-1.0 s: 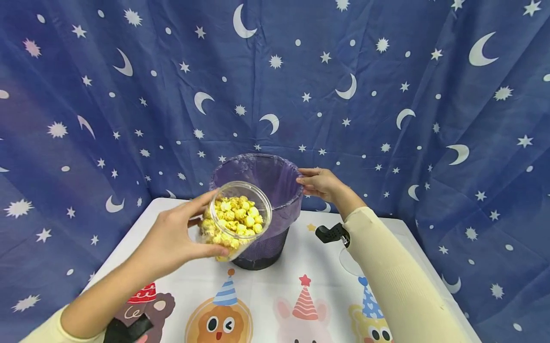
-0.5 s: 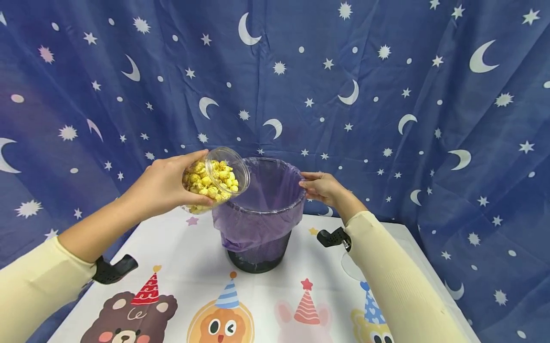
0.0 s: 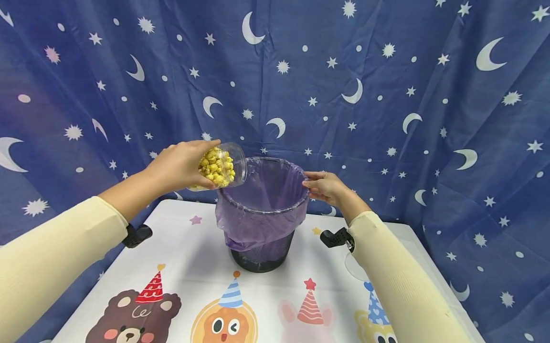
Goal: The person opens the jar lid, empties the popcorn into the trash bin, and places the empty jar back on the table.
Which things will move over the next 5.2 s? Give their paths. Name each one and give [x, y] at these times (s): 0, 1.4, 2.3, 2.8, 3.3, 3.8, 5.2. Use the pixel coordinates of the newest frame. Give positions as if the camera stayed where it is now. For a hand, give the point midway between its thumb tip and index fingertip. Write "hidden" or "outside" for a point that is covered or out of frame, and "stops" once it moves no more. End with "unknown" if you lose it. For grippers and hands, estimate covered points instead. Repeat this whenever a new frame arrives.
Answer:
clear plastic jar: [218, 167] [228, 163] [229, 163] [230, 162] stops
yellow popcorn: [217, 168] [230, 169] [229, 169] [230, 170] [235, 174] [265, 250] [265, 250]
left hand: [217, 164] [228, 163] [229, 163] stops

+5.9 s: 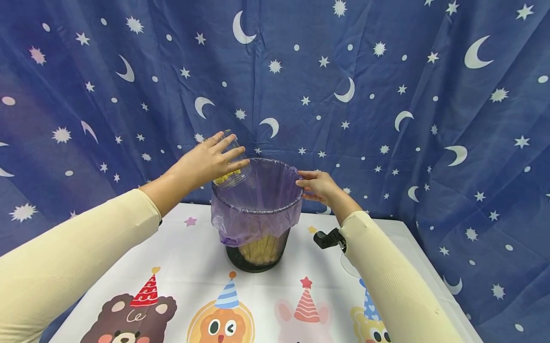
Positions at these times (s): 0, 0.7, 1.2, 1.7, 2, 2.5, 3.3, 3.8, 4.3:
clear plastic jar: [228, 161] [230, 165] [230, 166] [229, 163] [229, 161] [208, 155] [191, 176] [189, 196] [201, 234]
left hand: [229, 164] [233, 169] [234, 167] [231, 165] [228, 162] [203, 151] [181, 170] [180, 193] [192, 233]

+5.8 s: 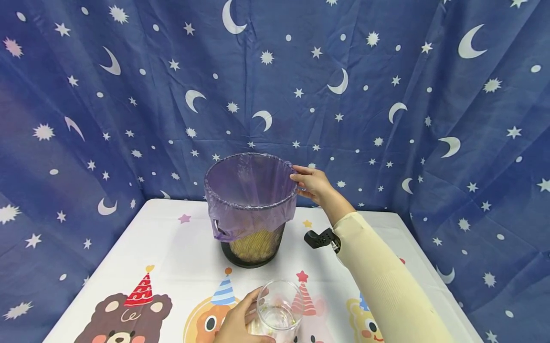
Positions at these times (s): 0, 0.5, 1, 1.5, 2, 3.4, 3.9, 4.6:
clear plastic jar: [279, 313] [281, 315] [280, 315] [281, 314] [281, 314] [312, 262] [322, 246] [320, 244]
left hand: [269, 309] [271, 312] [270, 312] [270, 312] [270, 312] [305, 258] [316, 242] [315, 240]
right hand: [290, 171] [291, 170] [298, 167] [305, 221] [299, 285] [323, 252] [332, 236] [330, 235]

